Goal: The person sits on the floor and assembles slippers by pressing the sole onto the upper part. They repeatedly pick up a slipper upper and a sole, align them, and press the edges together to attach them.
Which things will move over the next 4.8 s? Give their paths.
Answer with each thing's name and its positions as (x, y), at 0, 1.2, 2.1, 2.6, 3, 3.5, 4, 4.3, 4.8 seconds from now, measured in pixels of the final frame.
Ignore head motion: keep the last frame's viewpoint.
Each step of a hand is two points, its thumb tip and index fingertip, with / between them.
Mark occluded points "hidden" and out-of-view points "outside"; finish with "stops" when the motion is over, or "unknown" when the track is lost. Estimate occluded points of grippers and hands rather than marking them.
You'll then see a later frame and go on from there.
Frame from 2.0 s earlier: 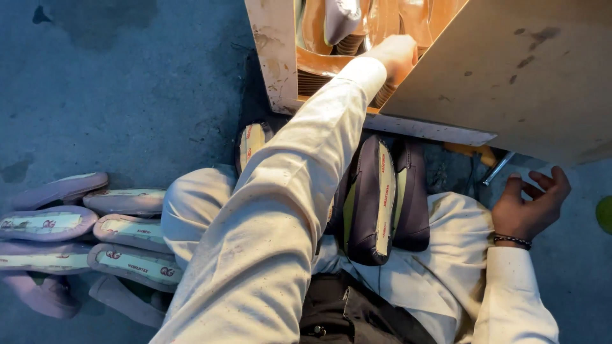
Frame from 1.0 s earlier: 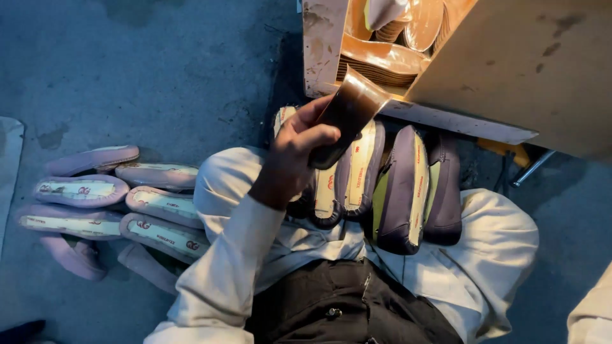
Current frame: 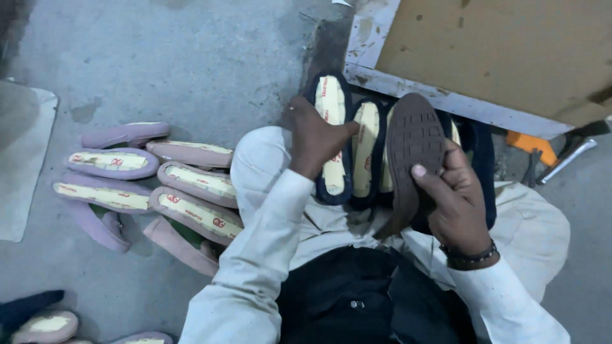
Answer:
brown rubber sole: (414, 158) (286, 169) (290, 171) (288, 180) (292, 176) (274, 184) (330, 202) (322, 206) (307, 206)
navy slipper upper: (332, 139) (242, 159) (262, 152) (261, 161) (266, 159) (254, 174) (298, 200) (300, 198) (289, 201)
left hand: (356, 120)/(303, 99) (195, 133)/(252, 91) (254, 122)/(258, 96) (252, 121)/(256, 110) (251, 133)/(252, 106) (233, 139)/(233, 117) (305, 279)/(276, 219) (304, 278)/(280, 220) (299, 277)/(276, 220)
right hand: (422, 156)/(423, 137) (301, 160)/(306, 109) (297, 167)/(301, 116) (296, 175)/(299, 126) (301, 171)/(306, 121) (293, 195)/(285, 139) (349, 167)/(352, 127) (338, 170)/(341, 138) (320, 165)/(319, 136)

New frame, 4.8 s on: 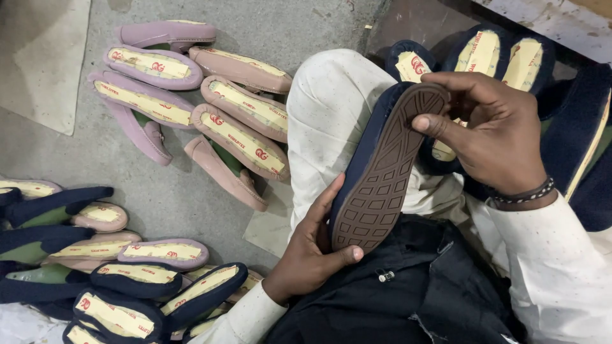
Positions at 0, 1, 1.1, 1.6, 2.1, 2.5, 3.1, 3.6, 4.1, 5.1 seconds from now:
brown rubber sole: (387, 170) (405, 177) (405, 180) (399, 194) (394, 173) (383, 202) (358, 193) (385, 165) (377, 173) (361, 149)
navy slipper upper: (368, 161) (406, 144) (407, 146) (404, 151) (422, 165) (412, 200) (383, 189) (406, 148) (399, 169) (384, 147)
left hand: (363, 250)/(343, 177) (433, 187)/(416, 98) (429, 186)/(411, 100) (413, 169)/(405, 107) (385, 79)/(423, 58) (407, 145)/(404, 107) (375, 200)/(371, 160) (436, 210)/(396, 153) (408, 198)/(376, 149) (370, 168)/(374, 68)
right hand: (416, 120)/(427, 81) (422, 171)/(439, 169) (423, 169)/(437, 172) (418, 181)/(428, 181) (429, 110)/(429, 74) (413, 124)/(409, 88) (382, 160)/(386, 118) (423, 234)/(446, 186) (374, 150)/(401, 135) (383, 212)/(397, 176)

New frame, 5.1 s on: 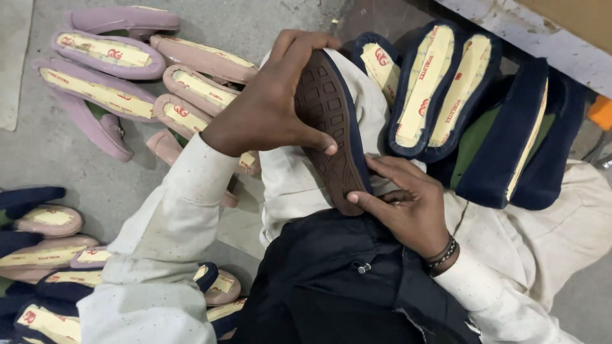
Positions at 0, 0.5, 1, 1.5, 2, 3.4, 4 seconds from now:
brown rubber sole: (330, 132) (330, 140) (345, 160) (358, 190) (356, 122) hidden hidden
navy slipper upper: (352, 129) (343, 115) (336, 109) (357, 176) (391, 124) outside hidden
left hand: (338, 150)/(339, 46) (347, 131)/(335, 75) (347, 104)/(357, 96) (361, 75)/(367, 105) outside/(318, 37) outside (370, 33)/(380, 26)
right hand: (354, 196)/(366, 159) (337, 149)/(359, 127) (352, 134)/(365, 117) (385, 56)/(392, 115) (354, 227)/(390, 124) (481, 127)/(462, 122) (431, 134)/(423, 128)

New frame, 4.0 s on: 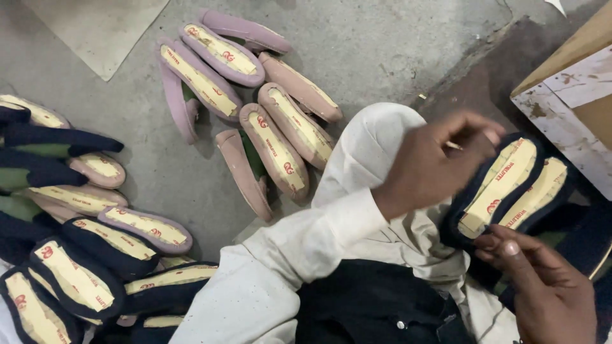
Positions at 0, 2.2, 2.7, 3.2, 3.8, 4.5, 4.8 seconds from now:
brown board lid of heating box: (595, 110) hidden outside outside stops
navy slipper upper: hidden outside (542, 225) (491, 308) (473, 309) (468, 303) (465, 297)
left hand: (491, 138)/(499, 135) outside outside outside outside outside outside/(611, 290)

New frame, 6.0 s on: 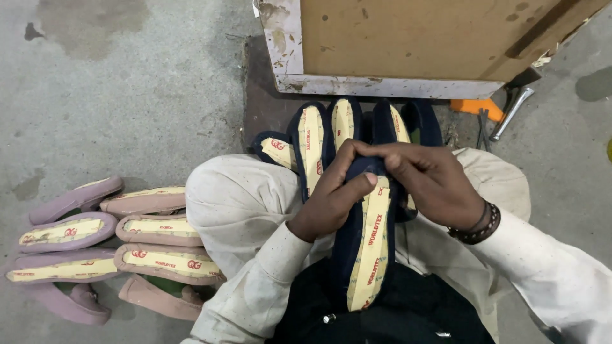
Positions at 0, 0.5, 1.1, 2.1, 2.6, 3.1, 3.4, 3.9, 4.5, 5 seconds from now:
navy slipper upper: (366, 234) (390, 233) (355, 151) (345, 140) stops
brown rubber sole: hidden hidden hidden hidden (363, 15) (365, 84) (438, 128) (562, 190) (560, 186) (482, 176)
navy slipper upper: (392, 124) (392, 124) (392, 124) (392, 124) (392, 124) (392, 124) (392, 124) (399, 146) (401, 170) (235, 192)
left hand: (373, 174)/(377, 162) (304, 141)/(372, 125) (322, 172)/(317, 157) (353, 54)/(350, 45) (352, 28)/(356, 13) (368, 96)/(366, 97) (452, 120)/(451, 121) (422, 151)/(394, 110) (430, 193)/(418, 132) (222, 189)/(215, 162)
right hand: (390, 159)/(361, 147) (401, 208)/(376, 198) (340, 195)/(386, 140) unknown

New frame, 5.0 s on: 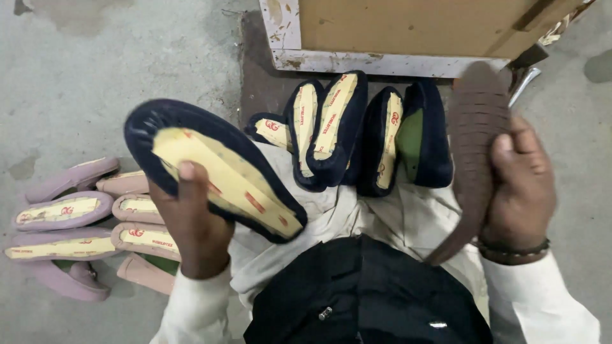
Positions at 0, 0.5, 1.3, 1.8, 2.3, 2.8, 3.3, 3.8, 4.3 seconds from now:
brown rubber sole: (473, 158) (249, 228) (222, 178) (231, 185) (220, 195) (266, 198) (264, 210) (260, 213) (259, 214)
navy slipper upper: (215, 172) (201, 160) (167, 173) (189, 170) (183, 180) (233, 213) (242, 207) (235, 211) (236, 212)
left hand: (196, 166)/(193, 139) (179, 141)/(148, 106) (90, 162)/(160, 107) (166, 139)/(170, 118) (161, 153)/(158, 134) (253, 295)/(211, 265) (268, 286)/(234, 234) (267, 286)/(236, 234) (269, 284)/(240, 236)
right hand: (493, 143)/(488, 117) (267, 216)/(251, 189) (245, 161)/(239, 117) (244, 168)/(235, 123) (234, 182)/(220, 135) (278, 157)/(276, 109) (267, 173)/(260, 135) (261, 172)/(259, 145) (258, 175)/(251, 137)

